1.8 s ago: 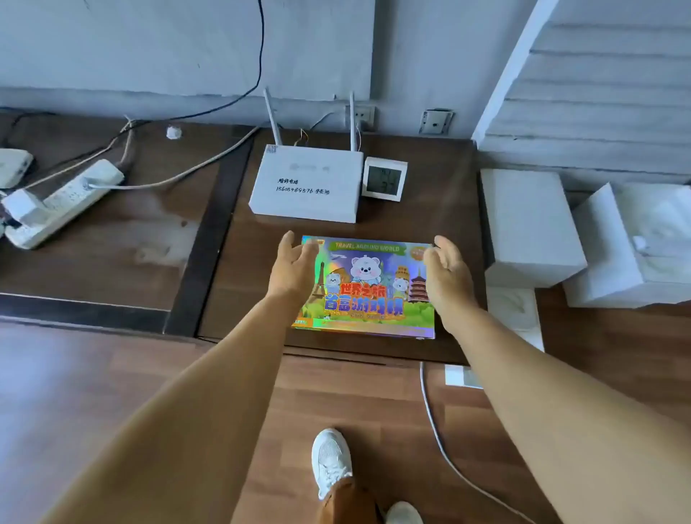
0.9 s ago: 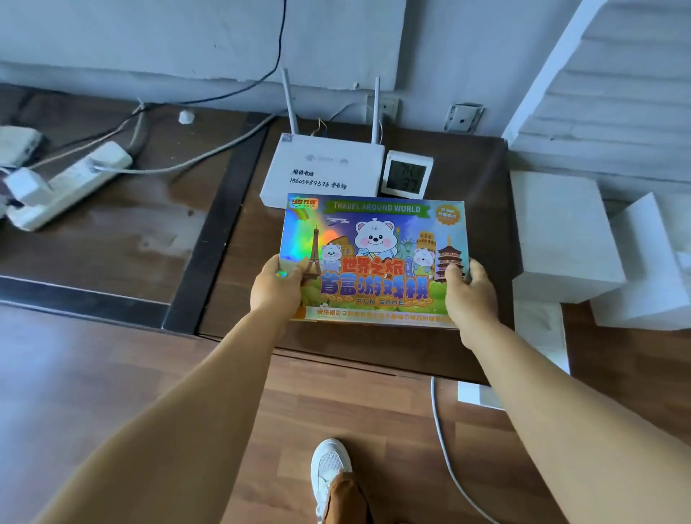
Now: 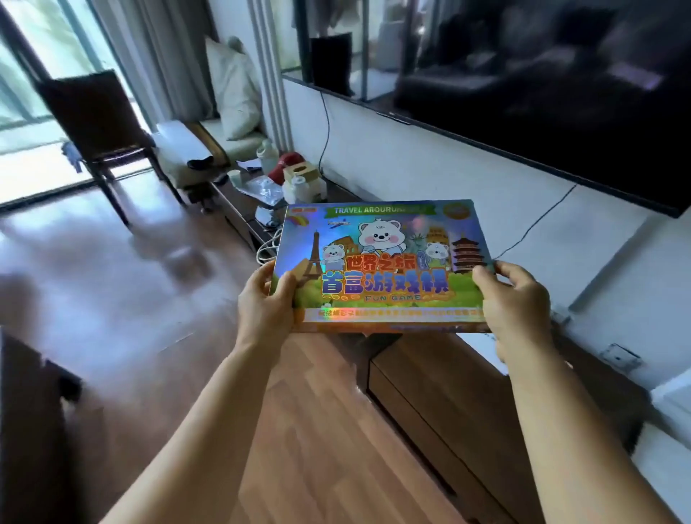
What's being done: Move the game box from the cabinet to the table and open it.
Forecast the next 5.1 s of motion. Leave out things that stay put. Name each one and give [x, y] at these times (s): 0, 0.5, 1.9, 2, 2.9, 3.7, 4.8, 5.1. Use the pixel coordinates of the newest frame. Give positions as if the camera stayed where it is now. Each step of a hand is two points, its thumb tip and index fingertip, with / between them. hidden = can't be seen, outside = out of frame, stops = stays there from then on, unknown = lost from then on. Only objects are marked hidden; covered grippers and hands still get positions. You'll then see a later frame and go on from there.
colorful game box: [383, 265] outside hidden hidden hidden hidden hidden hidden
left hand: [290, 273]/[286, 260] outside unknown
right hand: [475, 266]/[478, 265] [101, 311]/[117, 312] unknown

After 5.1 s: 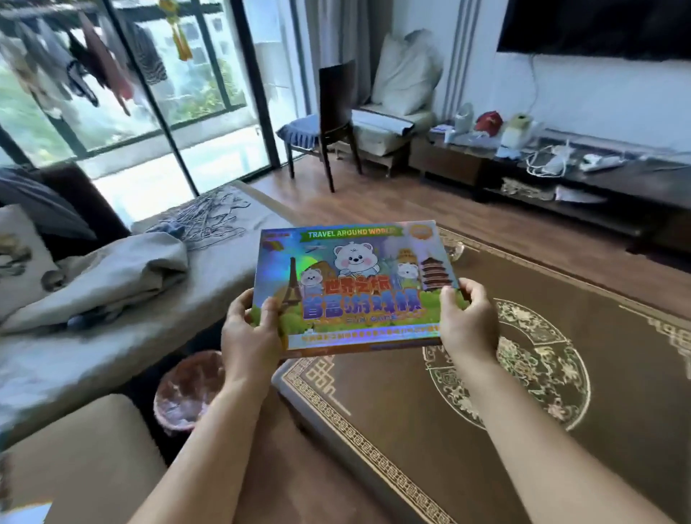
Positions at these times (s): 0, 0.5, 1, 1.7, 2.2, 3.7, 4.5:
colorful game box: [357, 286] [435, 315] [464, 397] [448, 431] [439, 446] [441, 433] [429, 433]
left hand: [270, 296]/[257, 287] [369, 299]/[358, 297] [413, 373]/[403, 368] [411, 416]/[402, 391] [427, 470]/[424, 417] [453, 491]/[473, 443] [438, 489]/[461, 445]
right hand: [449, 285]/[457, 280] [515, 353]/[529, 349] [520, 446]/[531, 441] [494, 480]/[516, 479] [484, 506]/[504, 503] [497, 469]/[487, 467] [490, 477]/[478, 465]

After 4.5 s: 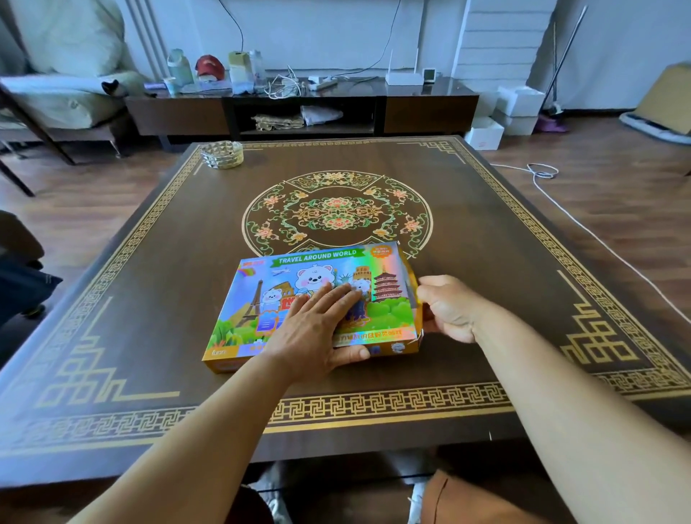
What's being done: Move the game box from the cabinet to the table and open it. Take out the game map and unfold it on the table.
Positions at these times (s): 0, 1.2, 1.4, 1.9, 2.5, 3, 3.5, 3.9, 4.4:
colorful game box: [315, 305] [312, 311] [311, 312] [315, 309] [271, 311] [268, 310] [230, 315] [191, 320] [173, 325]
left hand: [372, 350]/[361, 285] [372, 349]/[358, 295] [353, 315]/[332, 279] [266, 299]/[226, 289] [332, 351]/[313, 292] [394, 341]/[389, 290] [335, 344]/[331, 299] [298, 351]/[297, 305] [290, 356]/[281, 308]
right hand: [411, 296]/[392, 296] [437, 303]/[422, 295] [408, 286]/[395, 273] [394, 288]/[388, 298] [397, 296]/[390, 300] [405, 290]/[410, 290] [457, 289]/[457, 297] [482, 288]/[477, 297] [412, 271]/[423, 266]

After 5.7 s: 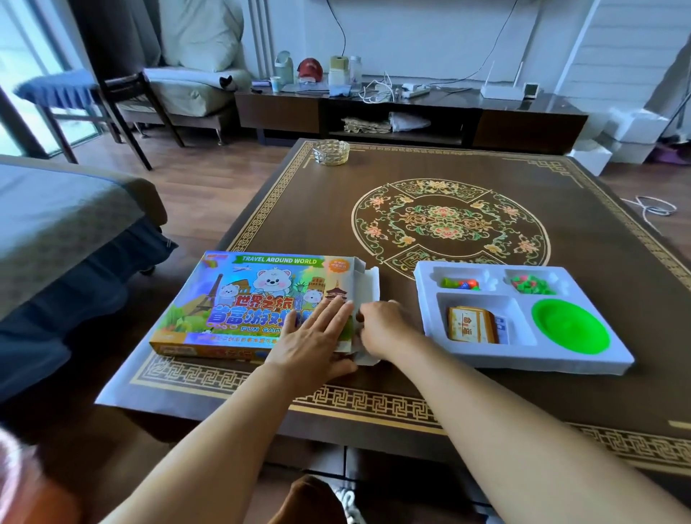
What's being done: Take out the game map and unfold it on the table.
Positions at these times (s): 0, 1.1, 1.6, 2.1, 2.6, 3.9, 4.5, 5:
colorful game box: [262, 306] [273, 302] [274, 300] [275, 298] [284, 348] stops
white plastic tray of game pieces: [516, 314] [516, 314] [516, 314] [516, 314] [516, 314] [491, 306] [295, 303] [276, 306]
folding paper game map: hidden [371, 310] [368, 317] [374, 305] [414, 275] [493, 270] [298, 266] [272, 272]
left hand: [358, 357]/[351, 294] [367, 350]/[367, 309] [383, 358]/[370, 283] [386, 356]/[369, 284] [407, 299]/[413, 259] [426, 279]/[414, 279] [238, 266]/[203, 269] [217, 272]/[195, 264]
right hand: [360, 323]/[362, 314] [366, 304]/[377, 271] [363, 305]/[375, 291] [381, 278]/[384, 278] [432, 263]/[430, 268] [580, 281]/[570, 290] [357, 268]/[359, 280] [324, 280]/[357, 269]

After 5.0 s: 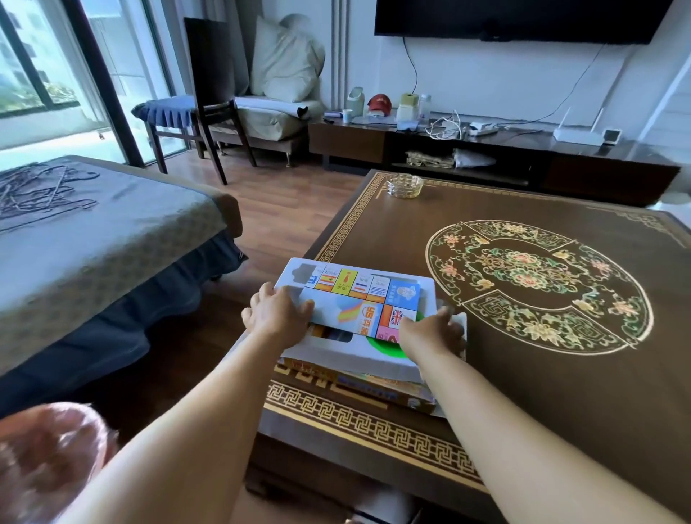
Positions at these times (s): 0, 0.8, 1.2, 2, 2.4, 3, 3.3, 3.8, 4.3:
white plastic tray of game pieces: [354, 335] [341, 312] stops
folding paper game map: [358, 301] [481, 270] [666, 349] [632, 393] [625, 382] [625, 377] [622, 362] [592, 356] [644, 406]
left hand: [309, 295]/[287, 284] [408, 276]/[403, 238] [586, 335]/[572, 321] [641, 463]/[624, 411] [637, 445]/[618, 412] [620, 399]/[615, 403] [562, 346]/[570, 346] [607, 408]/[590, 373] [644, 460]/[610, 394]
right hand: [410, 317]/[442, 310] [542, 295]/[533, 291] outside outside/[683, 427] outside/[673, 397] outside/[687, 399] outside [644, 430]/[648, 403] [641, 463]/[627, 407]

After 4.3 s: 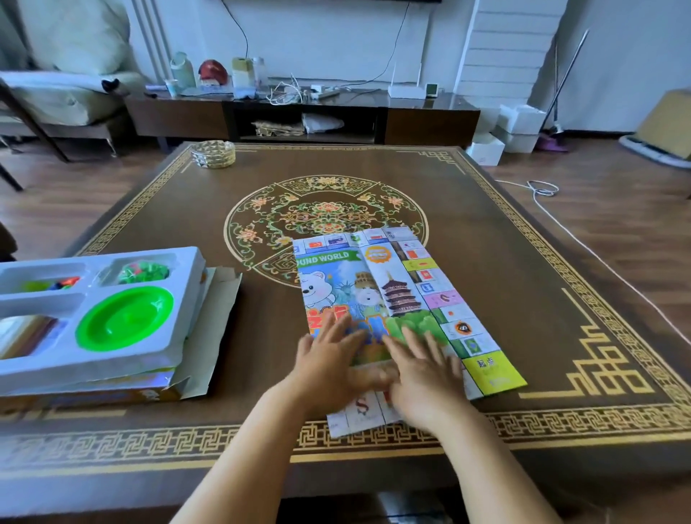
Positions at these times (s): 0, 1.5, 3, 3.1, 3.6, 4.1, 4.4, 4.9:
folding paper game map: [389, 319] [384, 380] [480, 320] [456, 327] [459, 333] [446, 339] [438, 347] [428, 340]
left hand: [384, 368]/[367, 317] [363, 480]/[354, 436] [429, 343]/[489, 277] [426, 364]/[481, 308] [478, 404]/[466, 348] [414, 388]/[389, 341] [394, 390]/[370, 343] [380, 389]/[355, 342]
right hand: [389, 370]/[381, 323] [360, 464]/[372, 401] [613, 361]/[539, 311] [593, 380]/[526, 335] [517, 410]/[496, 345] [440, 382]/[449, 340] [431, 382]/[441, 341] [415, 377]/[435, 337]

